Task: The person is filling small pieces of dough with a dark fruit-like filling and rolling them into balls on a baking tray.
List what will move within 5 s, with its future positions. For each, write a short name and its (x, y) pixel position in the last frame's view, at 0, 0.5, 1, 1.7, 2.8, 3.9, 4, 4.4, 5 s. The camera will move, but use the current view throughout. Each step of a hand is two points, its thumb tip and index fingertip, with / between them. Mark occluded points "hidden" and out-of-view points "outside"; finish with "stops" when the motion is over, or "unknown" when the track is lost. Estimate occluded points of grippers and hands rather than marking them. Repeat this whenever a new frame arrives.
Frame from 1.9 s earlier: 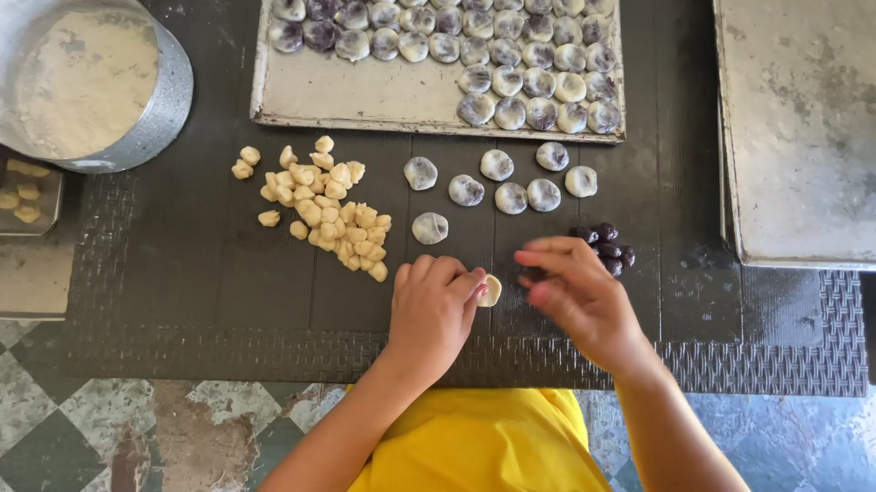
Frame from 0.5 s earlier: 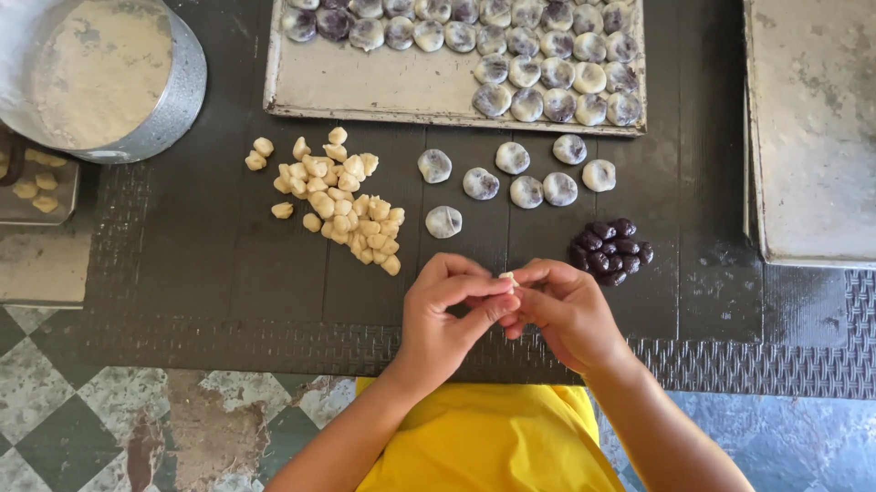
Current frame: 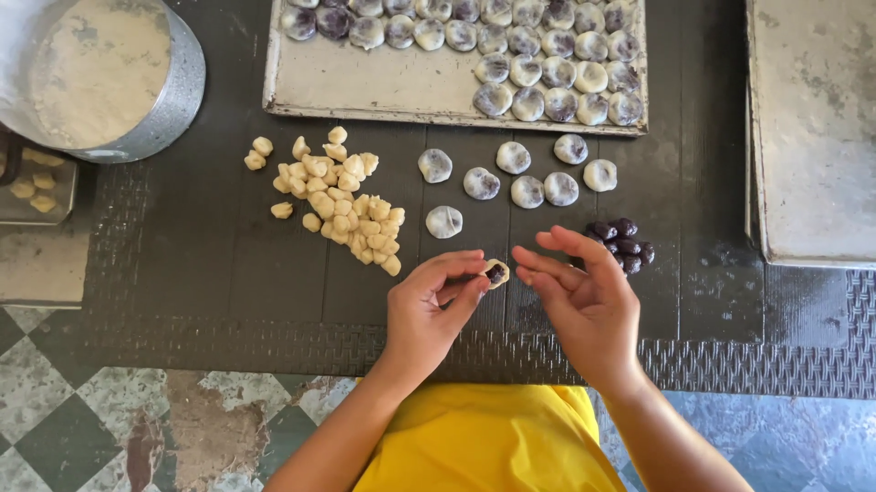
dough piece filled and shaped into a disc: (495, 273) (509, 282) (514, 277) (490, 282) (488, 292) (645, 168) stops
dark purple filling ball: (494, 275) (509, 284) (514, 278) hidden hidden hidden hidden hidden hidden
left hand: (486, 283)/(483, 264) (496, 284)/(494, 268) (503, 292)/(505, 268) (492, 298)/(491, 294) (360, 249)/(380, 237) (485, 305)/(494, 298) (470, 303)/(483, 294) (483, 306)/(492, 293) (479, 310)/(485, 282)
right hand: (536, 279)/(555, 232) (521, 276)/(555, 216) (519, 272)/(520, 260) (502, 293)/(496, 277) (482, 298)/(488, 256) (498, 302)/(484, 296) (508, 298)/(500, 285) (495, 311)/(486, 277) (498, 298)/(496, 265)

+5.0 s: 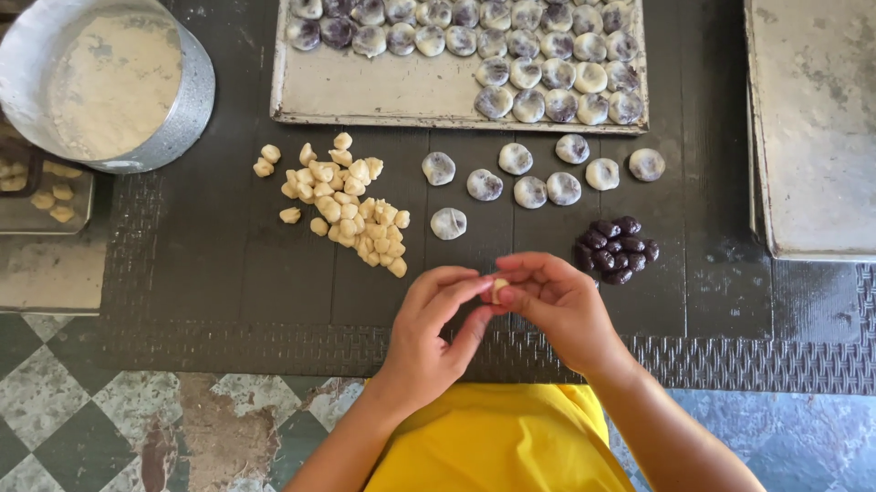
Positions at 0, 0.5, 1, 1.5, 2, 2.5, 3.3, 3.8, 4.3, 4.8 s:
dough piece filled and shaped into a disc: (498, 290) (513, 282) (500, 284) (485, 292) (485, 292) (486, 292) (479, 295) (503, 292) (490, 291) (492, 295)
left hand: (485, 309)/(490, 281) (491, 300)/(486, 294) (447, 287)/(456, 282) (462, 295)/(471, 294) (478, 310)/(483, 289) (473, 292)/(471, 274) (482, 302)/(480, 287) (495, 307)/(488, 285) (501, 312)/(493, 303) (471, 289)/(483, 259)
right hand: (503, 297)/(501, 265) (519, 278)/(510, 256) (490, 294)/(496, 273) (478, 337)/(483, 291) (484, 323)/(483, 283) (593, 299)/(566, 283) (482, 302)/(483, 285) (507, 297)/(504, 284) (507, 292)/(499, 282) (493, 279)/(499, 257)

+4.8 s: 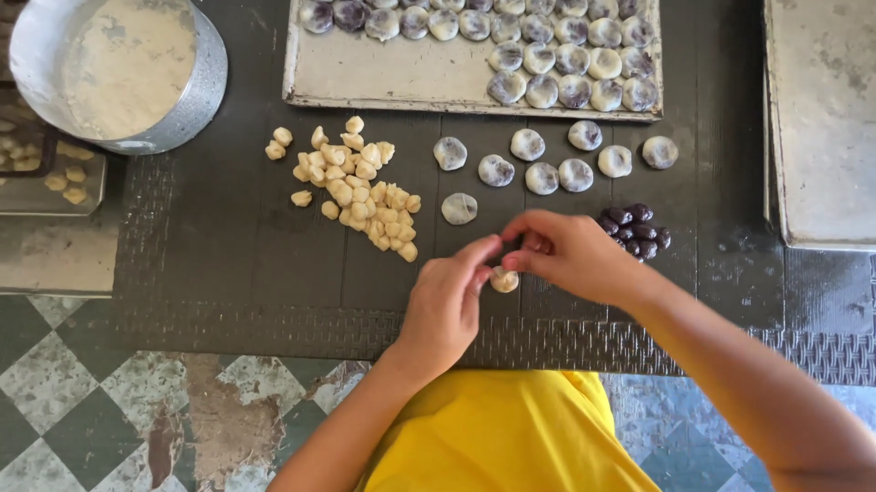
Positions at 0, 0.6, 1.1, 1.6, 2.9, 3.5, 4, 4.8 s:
dough piece filled and shaped into a disc: (660, 152) (660, 152) (660, 152) (654, 157) hidden (468, 85) stops
dough piece filled and shaped into a disc: (504, 279) (511, 299) (545, 297) (418, 140) hidden hidden hidden (440, 86)
purple-white filled dough disc: (450, 153) (450, 153) (450, 153) (450, 153) (441, 50) stops
purple-white filled dough disc: (615, 161) (615, 161) (615, 161) (615, 161) (474, 55) stops
left hand: (484, 273)/(497, 242) (497, 284)/(491, 273) (553, 311)/(542, 280) (446, 151)/(431, 137) (443, 26)/(442, 13) (450, 95)/(444, 81) (471, 115)/(453, 52) (465, 238)/(450, 212)
right hand: (505, 263)/(511, 242) (512, 287)/(502, 255) (576, 281)/(552, 247) (654, 163)/(678, 153) (477, 40)/(485, 16) (468, 88)/(472, 54) (454, 115)/(456, 49) (597, 144)/(615, 153)

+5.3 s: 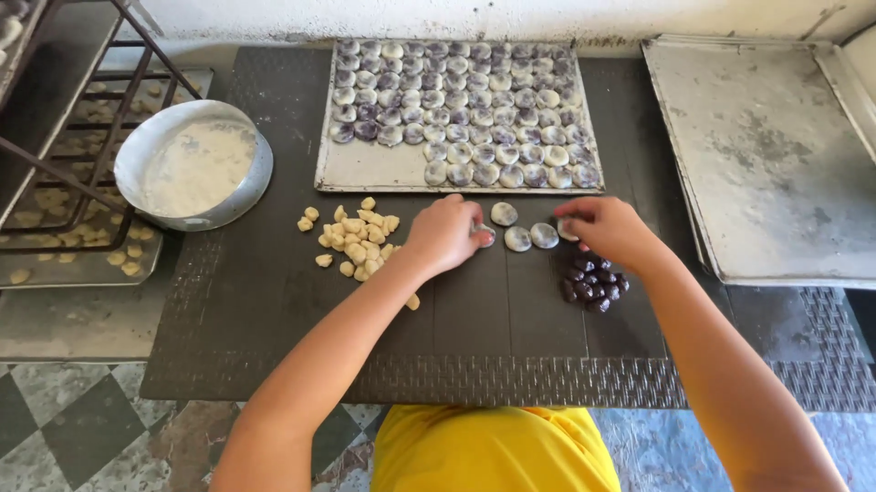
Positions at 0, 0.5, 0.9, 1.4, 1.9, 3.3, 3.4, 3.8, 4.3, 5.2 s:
purple-white filled dough disc: (483, 235) (408, 195) (387, 156) stops
purple-white filled dough disc: (504, 213) (504, 213) (504, 213) (504, 213) hidden (507, 216) (487, 204) (352, 167) (365, 176) (364, 176)
purple-white filled dough disc: (517, 239) (517, 239) (517, 239) (517, 239) (517, 239) (513, 239) (512, 245) (378, 130) (368, 152) hidden
purple-white filled dough disc: (543, 235) (544, 237) (429, 149) (412, 151) stops
purple-white filled dough disc: (569, 228) (562, 231) (515, 213) (460, 192) (410, 172) stops
left hand: (488, 240)/(477, 229) (400, 192)/(409, 162) (388, 150)/(388, 138) (387, 137)/(381, 125) (398, 170)/(386, 152) (514, 220)/(503, 206) (491, 206)/(486, 187) (361, 168)/(351, 158) (374, 174)/(352, 159) (347, 149)/(327, 112)
right hand: (569, 229)/(557, 216) (544, 246)/(549, 228) (416, 148)/(417, 134) (411, 142)/(415, 130) (410, 169)/(408, 148) (519, 244)/(528, 231) (513, 251)/(518, 231) (381, 134)/(377, 114) (367, 154)/(371, 135) (358, 164)/(345, 123)

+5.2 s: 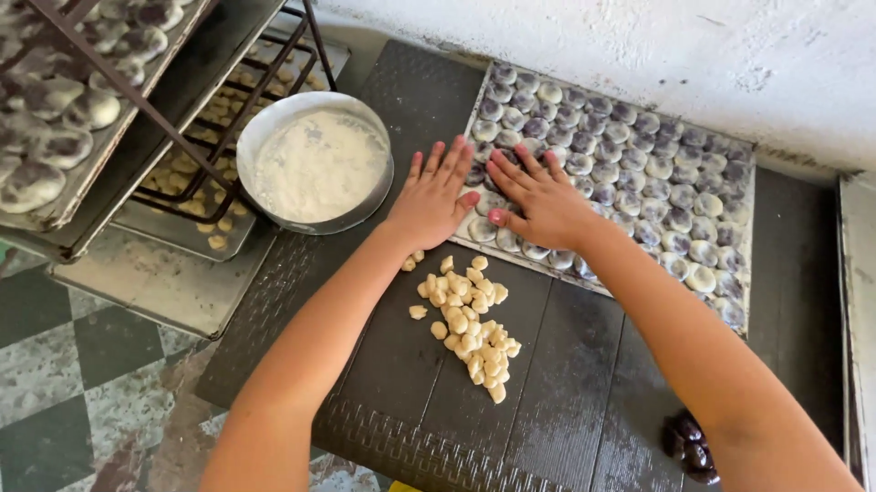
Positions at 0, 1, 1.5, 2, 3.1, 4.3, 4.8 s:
pale dough piece: (408, 262) (551, 369) (642, 436) (596, 442) (600, 438) (609, 441) (589, 432)
pale dough piece: (418, 254) (420, 258) (487, 302) (563, 352) stops
left hand: (480, 197)/(471, 150) (414, 268)/(416, 262) (586, 424)/(590, 422) outside/(611, 440) (602, 431)/(599, 428) (633, 458)/(630, 443) (598, 450)/(613, 430)
right hand: (488, 220)/(486, 167) (591, 417)/(587, 362) (638, 455)/(642, 426) outside/(619, 451) (625, 456)/(625, 455) (612, 469)/(610, 432) (600, 450)/(612, 418)

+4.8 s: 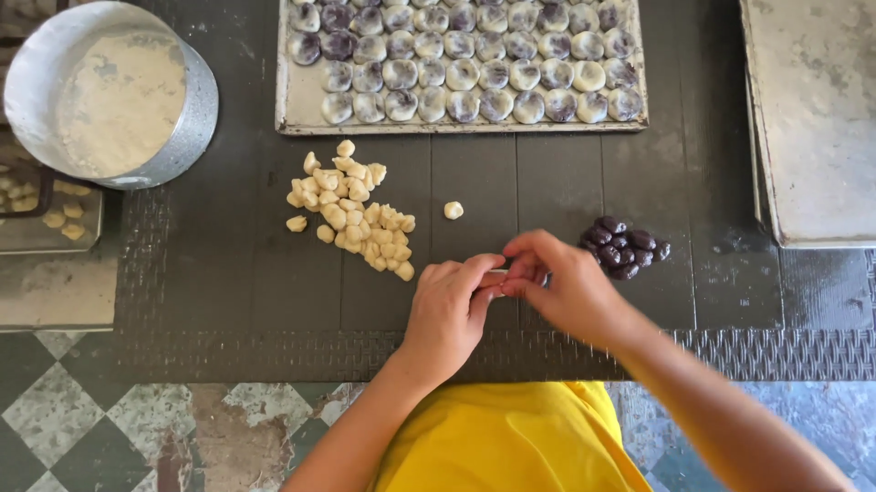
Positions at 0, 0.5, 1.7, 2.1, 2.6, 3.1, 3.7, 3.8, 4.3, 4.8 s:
pale dough piece: (498, 276) (498, 287) (541, 177) stops
pale dough piece: (453, 209) (453, 209) (505, 277) (504, 274) (501, 271) (494, 277) (513, 269) (509, 281) (501, 273) (496, 283)
dark purple filling ball: hidden hidden hidden hidden (573, 248) (500, 281) hidden hidden hidden hidden
left hand: (499, 288)/(501, 263) (447, 265)/(468, 251) (516, 336)/(500, 272) (512, 328)/(506, 267) (495, 274)/(495, 261) (496, 291)/(493, 265) (514, 289)/(509, 268) (529, 303)/(512, 261) (493, 282)/(493, 275) (453, 271)/(463, 257)
right hand: (504, 288)/(508, 254) (498, 303)/(497, 254) (507, 318)/(509, 275) (617, 239)/(594, 207) (564, 257)/(576, 240) (501, 282)/(500, 261) (517, 279)/(511, 268) (517, 269)/(509, 264) (510, 276)/(499, 254) (492, 294)/(503, 248)

